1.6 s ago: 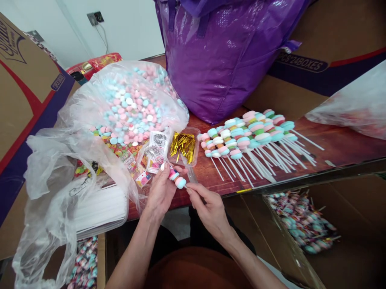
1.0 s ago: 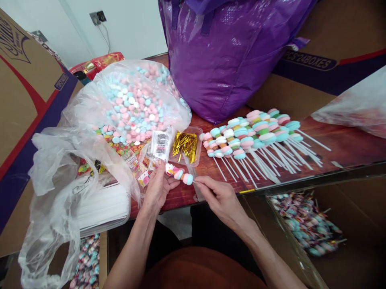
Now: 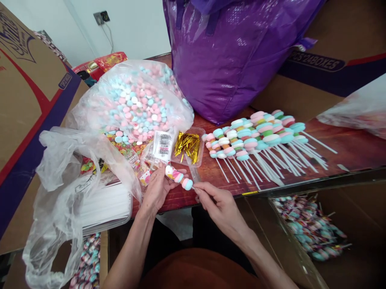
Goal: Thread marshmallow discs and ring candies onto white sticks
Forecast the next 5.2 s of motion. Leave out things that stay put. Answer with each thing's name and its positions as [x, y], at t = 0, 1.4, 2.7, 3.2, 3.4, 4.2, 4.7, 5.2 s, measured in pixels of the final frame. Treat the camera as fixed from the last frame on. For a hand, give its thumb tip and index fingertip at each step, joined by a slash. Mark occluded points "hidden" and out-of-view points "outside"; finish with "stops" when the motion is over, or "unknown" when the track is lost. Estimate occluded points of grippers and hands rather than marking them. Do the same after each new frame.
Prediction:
marshmallow candy skewer: [183, 181] [176, 178] [169, 172] [157, 166] [150, 162] [160, 160] [175, 159] [180, 162]
clear printed candy wrapper: [164, 169] [165, 167] [166, 168] [152, 160] [148, 156] [160, 155] [176, 153] [182, 157]
gold twist tie: hidden hidden hidden hidden hidden [197, 160] [168, 173] [169, 170]
left hand: [165, 161]/[176, 169] [168, 163]/[173, 166] [174, 170]/[176, 169] [165, 169]/[166, 167] [159, 168]/[155, 175] [166, 167]/[162, 170] [174, 169]/[170, 169] [177, 168]/[172, 177]
right hand: [198, 190]/[191, 192] [189, 190]/[185, 195] [183, 188]/[185, 201] [173, 178]/[175, 192] [190, 158]/[190, 161] [203, 159]/[198, 160] [181, 171]/[179, 178] [181, 175]/[180, 180]

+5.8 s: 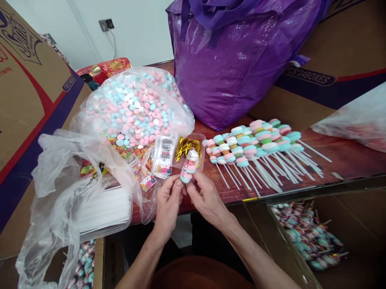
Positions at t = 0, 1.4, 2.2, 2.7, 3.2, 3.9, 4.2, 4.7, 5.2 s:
marshmallow candy skewer: [188, 171] [181, 185] [327, 227] hidden hidden hidden hidden hidden hidden
clear printed candy wrapper: [189, 165] [181, 179] [325, 227] hidden hidden hidden hidden hidden hidden
gold twist tie: [184, 185] [183, 197] hidden hidden hidden hidden hidden hidden hidden
clear printed candy wrapper: hidden hidden [147, 177] [146, 178] [170, 182] [187, 184] [189, 182] [175, 173] [168, 165]
right hand: [187, 181]/[185, 184] [191, 192]/[187, 201] [327, 229]/[319, 236] [180, 206]/[174, 207] [176, 189]/[172, 186] [202, 180]/[204, 198] [209, 181]/[212, 200] [260, 155]/[255, 155] [226, 200]/[221, 200]

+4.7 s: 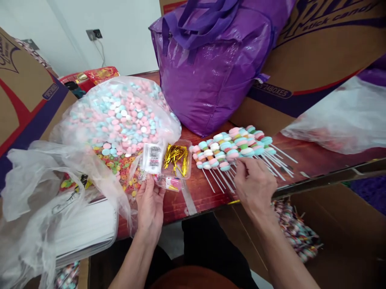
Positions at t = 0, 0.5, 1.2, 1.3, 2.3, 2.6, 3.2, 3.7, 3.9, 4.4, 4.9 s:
clear printed candy wrapper: [163, 181] [156, 174] [156, 175] [157, 176] [154, 178] [155, 178] [153, 178] [155, 182] [155, 181] [154, 180] hidden
marshmallow candy skewer: hidden [194, 190] [192, 191] [191, 194] [191, 193] [191, 196] [188, 196] [185, 198] [185, 198] [184, 196] [180, 197]
left hand: [151, 172]/[151, 173] [146, 169]/[147, 170] [148, 169]/[149, 170] [148, 169]/[150, 171] [144, 170]/[147, 173] stops
right hand: [239, 160]/[236, 161] [211, 206]/[206, 206] [210, 208]/[204, 207] [210, 210]/[203, 208] [209, 209]/[204, 208] [210, 213]/[203, 210] [206, 211]/[200, 212] [203, 205]/[199, 209] [203, 205]/[199, 211] [202, 206]/[198, 211] [200, 209]/[194, 210]

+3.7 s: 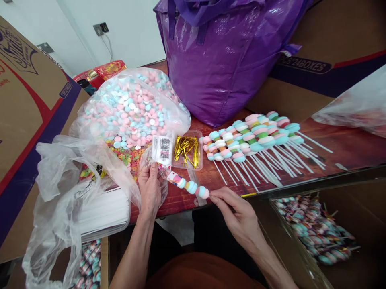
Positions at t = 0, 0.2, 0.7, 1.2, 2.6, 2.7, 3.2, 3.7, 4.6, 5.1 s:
marshmallow candy skewer: [194, 189] [194, 189] [194, 187] [189, 188] [181, 179] [181, 178] [179, 180] [177, 179] [184, 182] [183, 182]
right hand: [214, 197]/[209, 200] [213, 196]/[209, 202] [212, 197]/[208, 202] [210, 200]/[204, 200] [197, 190]/[193, 197] [197, 190]/[192, 195] [192, 193]/[195, 201] [191, 190]/[187, 194] [197, 188]/[202, 203] [198, 188]/[202, 201]

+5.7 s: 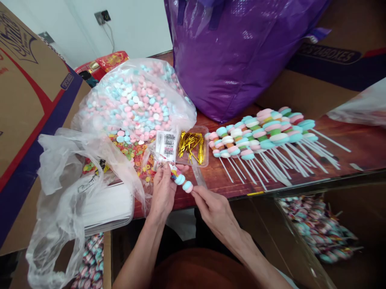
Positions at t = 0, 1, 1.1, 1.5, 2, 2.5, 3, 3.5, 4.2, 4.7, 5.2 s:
clear printed candy wrapper: [166, 165] [166, 166] [167, 165] [170, 162] [166, 165] [171, 163] [171, 170] [149, 160] [159, 155] [159, 152] [180, 153]
marshmallow candy skewer: [182, 181] [183, 177] [182, 176] [183, 172] [172, 169] [175, 167] [173, 173] [153, 166] [159, 161] [159, 158] [179, 158]
gold twist tie: hidden hidden hidden hidden hidden hidden hidden hidden hidden [189, 145] [170, 171]
left hand: [169, 162]/[176, 165] [179, 164]/[182, 167] [181, 164]/[183, 166] [184, 169]/[188, 167] [175, 163]/[177, 164] [182, 169]/[185, 170] [184, 177]/[190, 175] [162, 177]/[163, 183] [164, 171]/[163, 174] [163, 168]/[160, 170] [177, 172]/[175, 173]
right hand: [197, 191]/[191, 197] [199, 186]/[194, 192] [197, 187]/[192, 193] [198, 186]/[191, 186] [194, 188]/[189, 192] [192, 188]/[186, 191] [187, 189]/[188, 200] [172, 185]/[174, 199] [196, 142]/[194, 143] [192, 144]/[190, 147] [174, 171]/[181, 175]

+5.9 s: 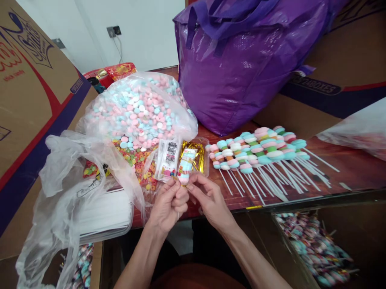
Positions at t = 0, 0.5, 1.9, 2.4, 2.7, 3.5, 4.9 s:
clear printed candy wrapper: [186, 165] [193, 171] [181, 175] [360, 222] hidden hidden hidden
marshmallow candy skewer: [185, 169] [191, 175] [183, 180] [360, 222] hidden hidden hidden
gold twist tie: [183, 185] [188, 189] [195, 200] hidden hidden hidden hidden
clear printed candy wrapper: hidden hidden hidden [166, 156] [155, 148] [195, 188] [176, 171]
left hand: [183, 183]/[179, 187] [189, 187]/[188, 187] [197, 196]/[199, 199] [162, 163]/[162, 163] [161, 163]/[159, 166] [195, 184]/[191, 187] [171, 166]/[171, 170]
right hand: [188, 183]/[189, 189] [190, 187]/[191, 192] [197, 204]/[191, 210] [338, 222]/[318, 217] [219, 202]/[214, 198] [209, 186]/[212, 204] [255, 190]/[251, 190]

